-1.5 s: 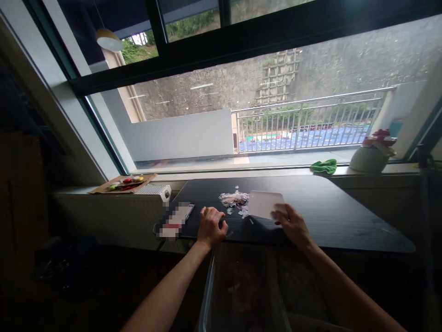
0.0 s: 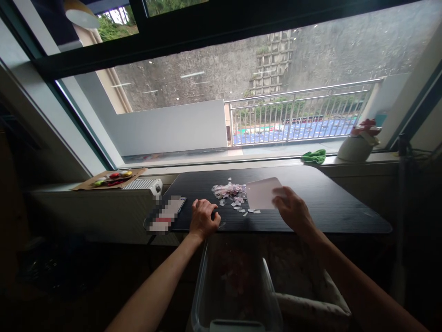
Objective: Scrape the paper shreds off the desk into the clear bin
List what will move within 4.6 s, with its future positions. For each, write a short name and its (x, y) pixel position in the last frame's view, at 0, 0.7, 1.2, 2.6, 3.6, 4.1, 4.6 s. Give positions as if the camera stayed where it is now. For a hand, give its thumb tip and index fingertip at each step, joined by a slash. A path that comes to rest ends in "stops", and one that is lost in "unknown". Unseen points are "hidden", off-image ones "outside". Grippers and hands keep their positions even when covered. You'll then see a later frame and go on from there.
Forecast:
white plastic scraper card: (264, 194) (275, 194) (279, 197) (258, 213) (259, 197) (264, 195) (301, 200)
pile of paper shreds: (231, 193) (236, 192) (236, 193) (238, 192) (230, 192) (232, 192) (240, 192)
left hand: (216, 213)/(218, 210) (216, 213)/(218, 210) (216, 213)/(218, 211) (237, 233)/(238, 226) (229, 214)/(230, 210) stops
right hand: (277, 199)/(272, 193) (289, 198)/(284, 192) (292, 201)/(287, 196) (274, 215)/(270, 212) (274, 202)/(270, 196) (279, 199)/(274, 193) (317, 204)/(314, 201)

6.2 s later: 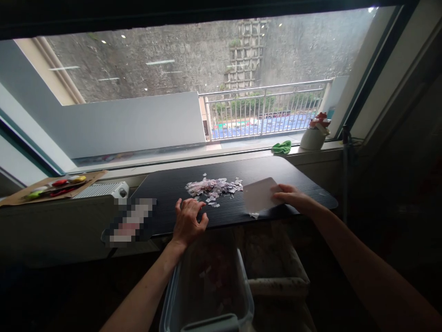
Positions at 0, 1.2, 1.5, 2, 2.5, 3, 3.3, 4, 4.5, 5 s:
white plastic scraper card: (261, 196) (250, 188) (245, 192) (267, 199) (235, 195) (235, 193) (236, 196) (276, 191) (275, 198) (274, 199)
pile of paper shreds: (213, 188) (210, 189) (207, 189) (213, 187) (204, 188) (203, 188) (204, 188) (214, 188) stops
left hand: (204, 214)/(206, 208) (203, 214)/(206, 207) (204, 214)/(206, 208) (214, 215)/(216, 210) (195, 212)/(197, 211) stops
right hand: (271, 195)/(268, 191) (262, 191)/(259, 187) (260, 193)/(256, 191) (279, 198)/(275, 194) (246, 195)/(244, 193) (246, 196)/(244, 194) (248, 196)/(246, 196) (290, 192)/(287, 192) (288, 197)/(285, 196) (286, 198)/(283, 197)

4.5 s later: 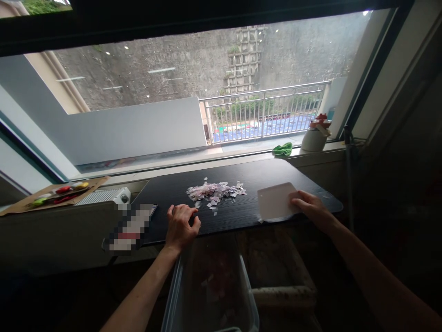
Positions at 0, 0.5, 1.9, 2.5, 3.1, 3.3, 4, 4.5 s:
white plastic scraper card: (278, 201) (276, 202) (228, 205) (226, 209) (224, 208) (235, 193) (226, 194) (233, 191)
pile of paper shreds: (215, 192) (215, 192) (206, 190) (207, 191) (206, 190) (203, 192) stops
left hand: (196, 217)/(198, 213) (196, 217)/(198, 213) (199, 220)/(201, 219) (209, 228)/(204, 219) (202, 220)/(202, 217) (195, 215)/(197, 215) (190, 217)/(192, 217) (191, 217)/(192, 216)
right hand: (291, 199)/(288, 199) (289, 200)/(286, 200) (240, 204)/(239, 204) (239, 207)/(238, 206) (237, 207)/(237, 207) (244, 197)/(244, 195) (235, 194)/(235, 193) (241, 194)/(240, 191)

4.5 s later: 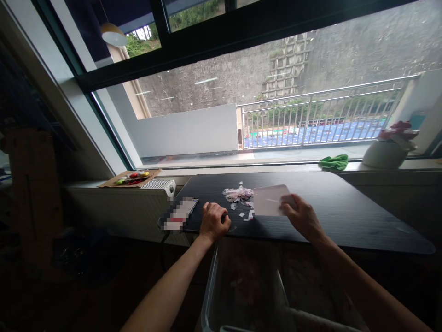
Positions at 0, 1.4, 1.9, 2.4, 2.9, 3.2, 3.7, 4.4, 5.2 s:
white plastic scraper card: (271, 200) (282, 204) (269, 208) (319, 210) (312, 213) (309, 219) (311, 221) (306, 216) (304, 219)
pile of paper shreds: (239, 196) (244, 196) (241, 195) (249, 197) stops
left hand: (226, 217)/(228, 216) (226, 217)/(228, 216) (226, 216)/(228, 216) (231, 217)/(232, 218) (284, 239)/(278, 234) (283, 242)/(280, 233) (283, 243)/(280, 234) (284, 242)/(283, 235) (284, 242)/(281, 239)
right hand: (282, 204)/(280, 201) (298, 205)/(295, 204) (287, 208)/(283, 208) (337, 214)/(331, 212) (326, 214)/(322, 212) (324, 220)/(319, 216) (326, 221)/(320, 216) (322, 220)/(318, 217) (321, 220)/(316, 219)

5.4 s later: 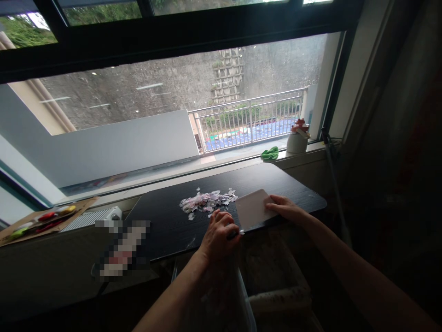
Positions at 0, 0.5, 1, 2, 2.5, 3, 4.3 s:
white plastic scraper card: (253, 209) (255, 210) (242, 199) (205, 203) (197, 207) (191, 208) (205, 206)
pile of paper shreds: (207, 202) (207, 202) (207, 202) (189, 206) (183, 207) hidden (185, 207)
left hand: (240, 235)/(239, 234) (235, 231)/(236, 228) (181, 230)/(184, 229) (182, 231)/(184, 231) (182, 231)/(184, 231) (182, 231)/(184, 230) (176, 231)/(181, 230)
right hand: (265, 205)/(262, 205) (267, 205)/(263, 204) (250, 202)/(251, 198) (215, 203)/(212, 201) (212, 204)/(206, 202) (206, 205)/(201, 204) (216, 204)/(213, 203)

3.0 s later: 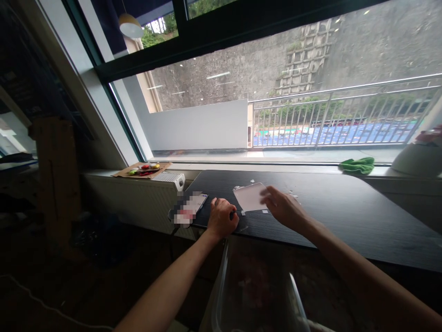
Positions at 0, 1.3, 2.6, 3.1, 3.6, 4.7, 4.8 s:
white plastic scraper card: (251, 196) (263, 199) (259, 198) (269, 209) (249, 201) (266, 214) (267, 214)
pile of paper shreds: hidden (241, 193) (240, 192) (264, 192) stops
left hand: (234, 213)/(236, 213) (229, 211)/(233, 212) (226, 210)/(232, 209) (235, 220)/(235, 214) (229, 227)/(226, 212) (236, 234)/(240, 227) (236, 234)/(240, 227)
right hand: (269, 199)/(262, 196) (276, 202)/(273, 199) (272, 203)/(271, 200) (280, 214)/(280, 210) (260, 207)/(259, 203) (279, 220)/(278, 217) (279, 220)/(278, 217)

